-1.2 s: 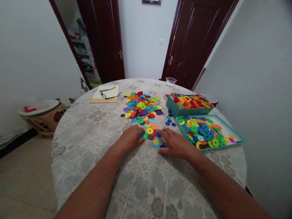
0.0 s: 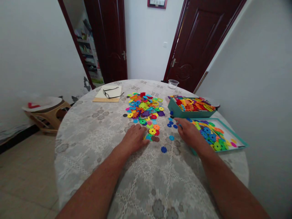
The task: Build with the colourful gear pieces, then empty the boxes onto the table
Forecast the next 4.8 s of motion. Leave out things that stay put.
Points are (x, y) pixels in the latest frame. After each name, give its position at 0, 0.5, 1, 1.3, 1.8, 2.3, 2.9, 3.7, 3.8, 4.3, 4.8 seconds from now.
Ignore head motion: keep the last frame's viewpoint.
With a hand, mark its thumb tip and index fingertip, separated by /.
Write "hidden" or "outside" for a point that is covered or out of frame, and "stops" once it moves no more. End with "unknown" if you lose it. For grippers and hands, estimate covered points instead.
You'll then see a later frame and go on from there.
small dark blue gear: (164, 149) (164, 149) (164, 149) (163, 149) (165, 148) (158, 139) (158, 138) hidden hidden hidden hidden
handful of yellow and blue gears: (149, 138) (149, 138) (149, 138) (149, 138) (149, 138) (151, 138) (152, 138) (154, 139) (154, 139) (153, 134) (151, 134)
left hand: (147, 141)/(148, 132) (141, 137)/(141, 131) (138, 145)/(140, 139) (137, 142)/(140, 139) (137, 141)/(141, 136) (147, 140)/(149, 135) (147, 142)/(148, 138) (149, 142)/(150, 142) (150, 142)/(151, 142) (153, 136)/(152, 128) (156, 140)/(156, 134)
right hand: (179, 126)/(174, 120) (191, 123)/(188, 120) (172, 140)/(172, 139) (167, 149)/(164, 147) (165, 152)/(163, 150) (156, 142)/(154, 138) (156, 142)/(155, 138) (156, 143)/(157, 140) (156, 143)/(157, 139) (153, 142)/(149, 126) (154, 144)/(148, 140)

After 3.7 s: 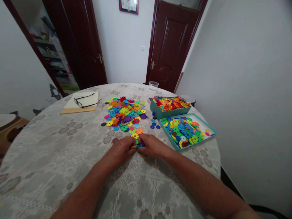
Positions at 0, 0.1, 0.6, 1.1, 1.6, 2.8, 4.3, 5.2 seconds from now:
handful of yellow and blue gears: (137, 145) (136, 146) (134, 140) (133, 141) (143, 135) hidden hidden hidden
bunch of red, yellow and orange gears: (136, 134) (136, 134) (136, 134) (136, 134) (136, 134) (136, 134) (141, 145) (138, 145)
left hand: (132, 150)/(133, 150) (132, 150)/(133, 150) (135, 143)/(134, 134) (138, 147)/(138, 139) (140, 142)/(140, 139) (128, 143)/(128, 137) (140, 150)/(137, 143) (136, 149)/(136, 142)
right hand: (139, 149)/(140, 145) (139, 149)/(140, 145) (136, 150)/(130, 133) (137, 151)/(130, 148) (145, 136)/(140, 136) (140, 142)/(139, 131) (146, 140)/(143, 142) (138, 144)/(135, 144)

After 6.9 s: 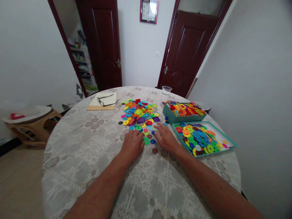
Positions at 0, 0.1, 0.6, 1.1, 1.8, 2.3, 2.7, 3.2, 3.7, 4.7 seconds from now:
left hand: (143, 142)/(144, 138) (143, 142)/(144, 138) (143, 143)/(144, 138) (143, 143)/(144, 138) (142, 142)/(143, 137) (134, 136)/(130, 133) (141, 140)/(138, 133) (142, 140)/(140, 135) stops
right hand: (157, 132)/(154, 126) (160, 128)/(159, 122) (162, 124)/(162, 122) (159, 135)/(158, 131) (162, 129)/(164, 128) (157, 131)/(152, 128) (149, 127)/(148, 124) (150, 128)/(148, 127) (144, 126)/(141, 122) (144, 129)/(140, 125)

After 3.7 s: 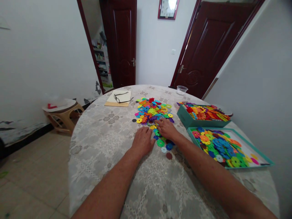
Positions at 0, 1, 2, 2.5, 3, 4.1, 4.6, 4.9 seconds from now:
handful of mixed colourful gears: (159, 138) (158, 138) (170, 150) (169, 151) (167, 150) (165, 149) (164, 150) (163, 149)
left hand: (155, 140)/(153, 134) (155, 140)/(154, 132) (165, 153)/(170, 140) (162, 168)/(165, 143) (164, 156)/(165, 144) (160, 147)/(161, 137) (159, 148)/(161, 144) (159, 148)/(161, 144)
right hand: (157, 126)/(154, 121) (157, 128)/(153, 124) (176, 141)/(170, 134) (178, 160)/(174, 139) (172, 161)/(166, 143) (169, 160)/(165, 143) (168, 156)/(164, 144) (168, 151)/(166, 146)

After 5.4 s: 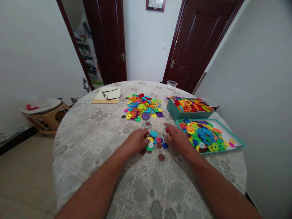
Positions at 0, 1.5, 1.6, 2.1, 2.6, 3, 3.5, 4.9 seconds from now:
handful of mixed colourful gears: (152, 141) (152, 140) (152, 140) (153, 138) (152, 136) (154, 137) (154, 138) (196, 128)
left hand: (147, 141)/(150, 138) (149, 144)/(152, 136) (148, 142)/(151, 133) (151, 141)/(153, 136) (150, 137)/(151, 133) (152, 138)/(153, 134) (154, 137)/(154, 133) (148, 140)/(151, 133)
right hand: (169, 133)/(165, 124) (153, 148)/(149, 137) (153, 147)/(150, 137) (153, 144)/(151, 138) (156, 142)/(153, 136) (156, 142)/(152, 137) (155, 143)/(152, 138) (199, 122)/(198, 118)

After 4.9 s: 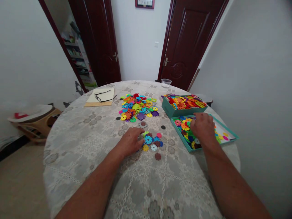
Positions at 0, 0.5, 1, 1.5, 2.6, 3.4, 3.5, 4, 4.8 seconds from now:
large blue gear: (148, 139) (149, 138) (150, 138) (155, 137) (162, 132) hidden hidden hidden hidden
left hand: (144, 141)/(146, 134) (144, 142)/(149, 133) (143, 140)/(149, 132) (145, 152)/(146, 134) (146, 148)/(149, 142) (143, 149)/(146, 145) (143, 149)/(146, 145) (146, 150)/(149, 147) (151, 157)/(152, 148)
right hand: (193, 119)/(192, 115) (150, 144)/(148, 133) (150, 143)/(147, 134) (155, 140)/(150, 134) (163, 134)/(159, 129) (168, 139)/(167, 135) (164, 149)/(163, 140) (158, 149)/(155, 145) (163, 148)/(160, 141)

